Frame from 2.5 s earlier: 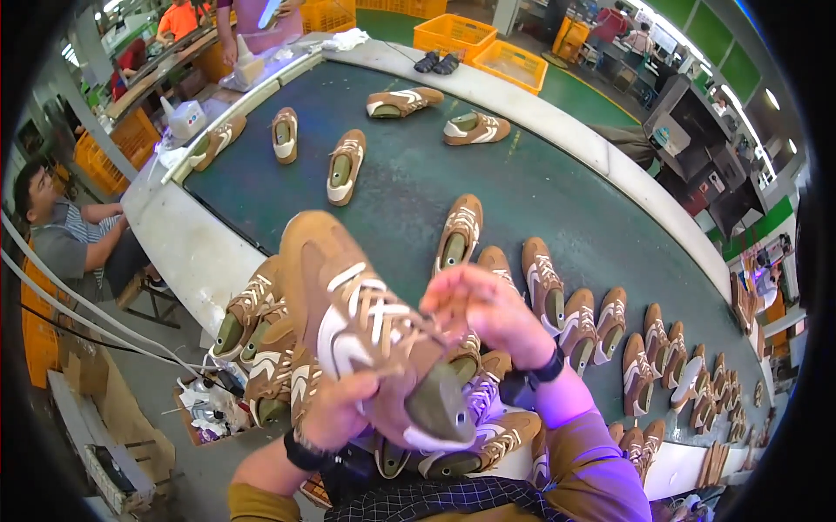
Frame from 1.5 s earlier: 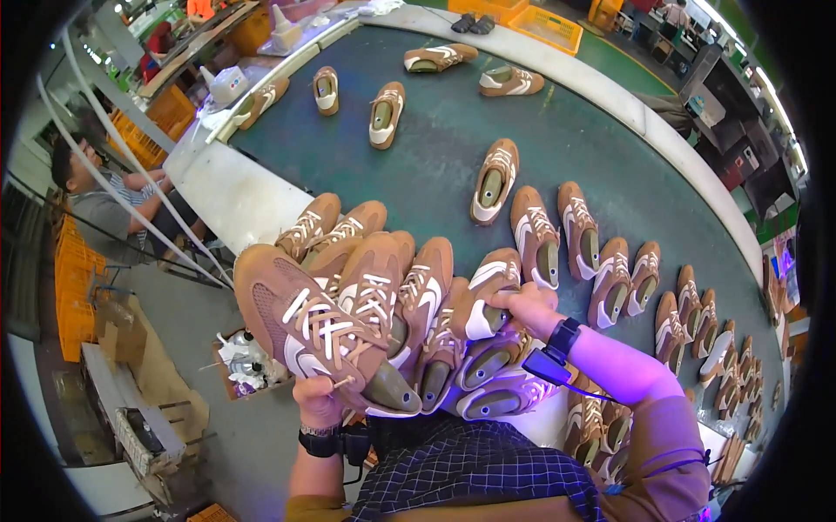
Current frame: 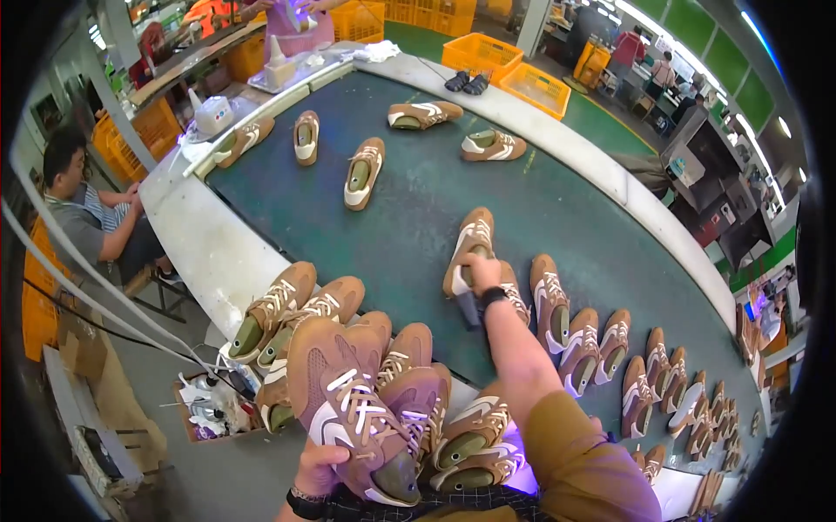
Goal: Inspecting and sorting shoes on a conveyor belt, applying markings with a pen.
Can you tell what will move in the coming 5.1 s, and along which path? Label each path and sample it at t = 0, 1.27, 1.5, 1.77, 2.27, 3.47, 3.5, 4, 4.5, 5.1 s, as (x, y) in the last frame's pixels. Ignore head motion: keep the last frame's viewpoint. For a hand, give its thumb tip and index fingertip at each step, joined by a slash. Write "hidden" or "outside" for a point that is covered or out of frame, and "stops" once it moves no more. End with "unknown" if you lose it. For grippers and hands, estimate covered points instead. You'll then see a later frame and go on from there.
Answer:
brown sneaker with white trim: (350, 407) (504, 422) (492, 404) (485, 395) (487, 398) (480, 405) (479, 406) (495, 408) (426, 187) (380, 188)
brown sneaker with white trim: (470, 251) (616, 493) (620, 492) (620, 482) (615, 477) (614, 482) (614, 482) (581, 485) (595, 244) (583, 231)
brown sneaker with white trim: (511, 292) (511, 292) (511, 292) (511, 292) (511, 292) (511, 292) (511, 292) (511, 292) (511, 292) (502, 344)
left hand: (343, 454)/(354, 405) (543, 464)/(559, 436) (540, 463)/(555, 429) (519, 449)/(533, 422) (522, 447)/(536, 420) (527, 453)/(538, 427) (528, 453)/(538, 428) (535, 430)/(552, 415) (446, 225)/(444, 244) (463, 407)/(451, 379)
right hand: (461, 264)/(475, 259) (622, 499)/(612, 481) (640, 495)/(636, 470) (635, 488)/(631, 466) (632, 485)/(627, 462) (625, 493)/(627, 473) (625, 493)/(627, 473) (607, 489)/(596, 467) (616, 271)/(603, 272) (517, 373)/(506, 358)

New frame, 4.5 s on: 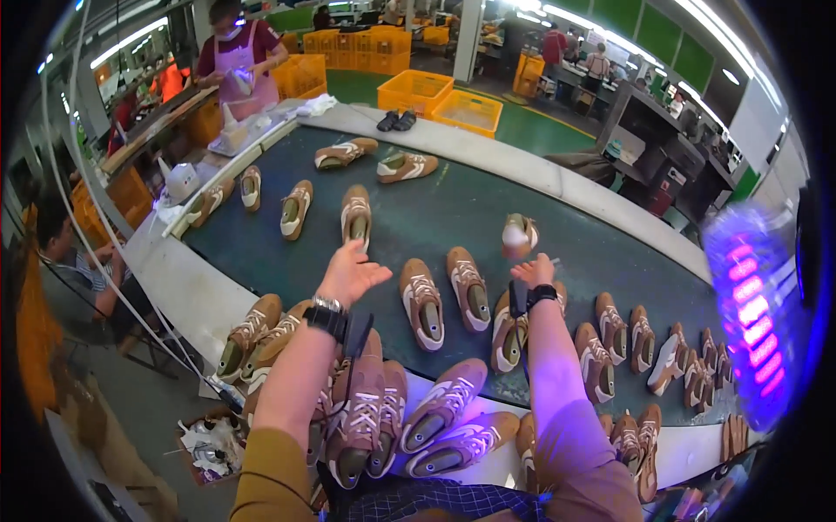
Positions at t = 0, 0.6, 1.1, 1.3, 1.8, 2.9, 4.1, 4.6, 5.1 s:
brown sneaker with white trim: (355, 217) (319, 225) stops
brown sneaker with white trim: (519, 235) (505, 223) stops
brown sneaker with white trim: (422, 303) (420, 325) (374, 377) (375, 381) (483, 411) (531, 443) (535, 412) (516, 405) (509, 409)
brown sneaker with white trim: (468, 287) (468, 287) (464, 282) (468, 297) (539, 401) (588, 448) (582, 410) (596, 418) (592, 423)
left hand: (359, 239)/(368, 257) (385, 370)/(379, 356) (367, 406)/(383, 380) (365, 409)/(386, 381) (453, 438)/(487, 407) (524, 453)/(542, 446) (521, 425)/(529, 395) (493, 403)/(499, 382) (484, 409)/(493, 390)
right hand: (538, 253)/(528, 257) (442, 348)/(433, 339) (461, 291)/(480, 288) (477, 298)/(477, 297) (552, 458)/(566, 426) (616, 456)/(574, 443) (611, 434)/(590, 408) (619, 434)/(608, 413) (611, 439)/(602, 423)

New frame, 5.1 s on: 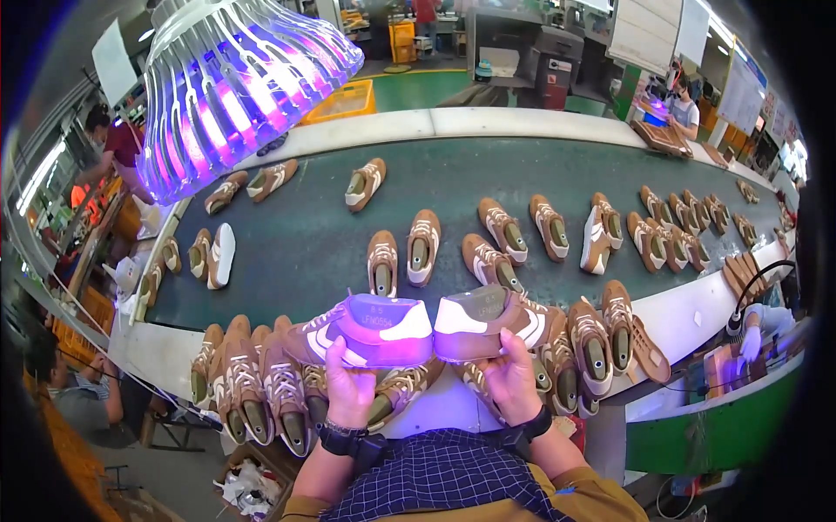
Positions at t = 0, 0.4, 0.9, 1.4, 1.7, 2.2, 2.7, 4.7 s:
brown sneaker with white trim: (362, 331) (359, 334) (346, 333) (357, 351) (375, 379) (400, 374) stops
brown sneaker with white trim: (494, 324) (489, 328) (496, 328) (474, 344) (464, 365) (466, 408) (470, 380) (475, 409)
thin silver marking pen: hidden hidden hidden hidden hidden hidden (511, 398) (519, 351)
left hand: (339, 337)/(351, 321) (337, 340)/(349, 324) (336, 337)/(342, 320) (339, 350)/(353, 338) (365, 406)/(357, 376) (463, 447)/(464, 368) (470, 409)/(469, 346) (477, 431)/(471, 392)
right hand: (507, 332)/(494, 320) (503, 334)/(489, 324) (495, 338)/(490, 320) (498, 338)/(472, 326) (491, 349)/(454, 344) (481, 392)/(450, 391) (485, 411)/(506, 387) (495, 370)/(496, 369)

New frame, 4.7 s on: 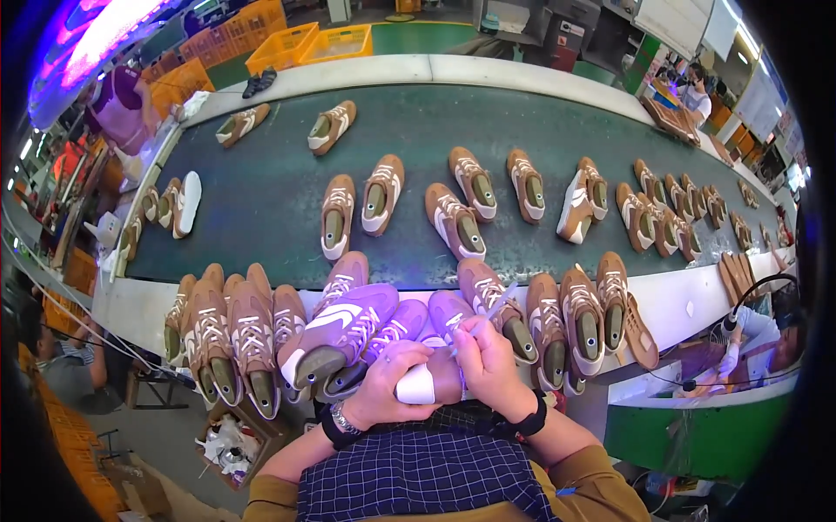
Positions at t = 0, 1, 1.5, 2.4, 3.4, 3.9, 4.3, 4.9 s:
brown sneaker with white trim: (434, 377) (438, 369) (442, 362) (443, 354) (452, 346) (481, 342) (484, 341) (515, 386)
thin silver marking pen: (486, 317) (507, 325) (519, 338) (526, 356) (548, 328) (562, 340) (563, 340) hidden
left hand: (436, 401)/(429, 358) (445, 393)/(438, 348) (448, 389)/(439, 343) (452, 378)/(440, 331) (452, 377)/(463, 324) (470, 373)/(492, 328) (473, 372)/(495, 327) (515, 413)/(533, 365)
right hand: (458, 336)/(459, 335) (471, 339)/(472, 338) (479, 343)/(479, 342) (486, 354)/(485, 352) (519, 339)/(513, 342) (533, 340)/(526, 342) (534, 340)/(528, 342) (543, 362)/(504, 376)

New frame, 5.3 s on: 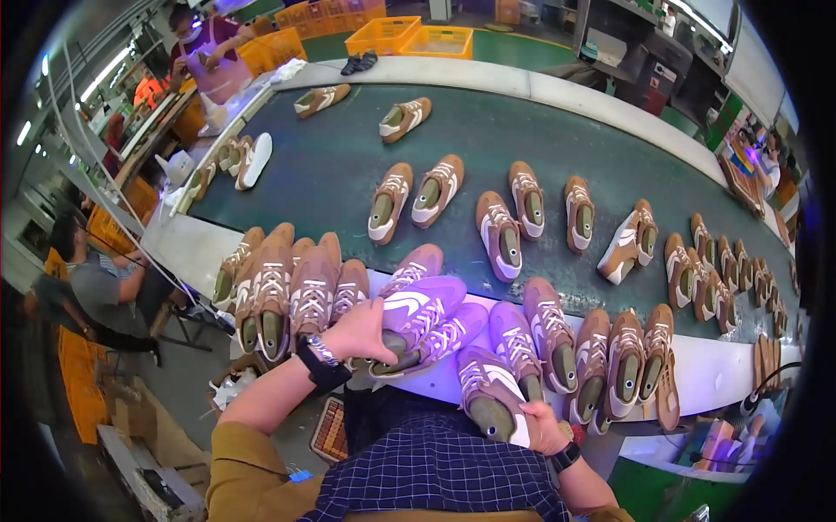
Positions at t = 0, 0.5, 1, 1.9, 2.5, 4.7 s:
brown sneaker with white trim: (415, 317) (428, 279) (397, 295) (400, 278) (404, 282) (259, 157)
brown sneaker with white trim: (496, 398) (540, 324) (536, 298) (548, 305) (551, 308) (443, 85)
brown sneaker with white trim: (389, 202) (389, 202) (389, 202) (389, 202) (389, 202) (327, 251)
brown sneaker with white trim: (438, 189) (438, 189) (438, 189) (438, 189) (438, 189) (410, 176)
left hand: (393, 354)/(383, 307) (394, 367)/(403, 285) (362, 278)/(400, 261) (374, 270)/(392, 256) (382, 277)/(399, 262) (296, 247)/(319, 234)
right hand: (524, 405)/(498, 398) (551, 389)/(524, 338) (554, 319)/(524, 287) (543, 311)/(522, 299) (545, 317)/(527, 300) (396, 178)/(426, 178)

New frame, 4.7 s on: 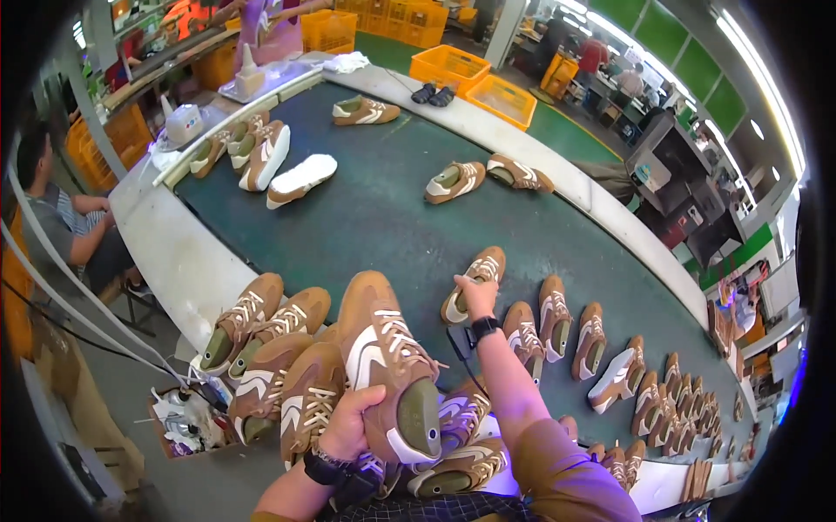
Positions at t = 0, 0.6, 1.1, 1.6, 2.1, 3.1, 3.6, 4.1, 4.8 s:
brown sneaker with white trim: (388, 365) (439, 394) (513, 463) (569, 491) (551, 493) (551, 464) (550, 460) (546, 461) (547, 469)
brown sneaker with white trim: (475, 282) (511, 311) (571, 467) (600, 510) (616, 491) (628, 487) (625, 485) (637, 489) (626, 488)
left hand: (387, 392)/(403, 366) (430, 400)/(450, 373) (463, 468)/(487, 448) (519, 500)/(538, 465) (521, 478)/(532, 448) (521, 448)/(526, 426) (519, 445)/(524, 424) (519, 448)/(518, 424) (516, 454)/(515, 429)
right hand: (459, 276)/(485, 284) (526, 330)/(517, 321) (572, 507)/(566, 455) outside/(585, 480) (630, 482)/(616, 456) (623, 480)/(613, 465) (617, 478)/(607, 462) (620, 483)/(612, 465) (611, 481)/(601, 463)

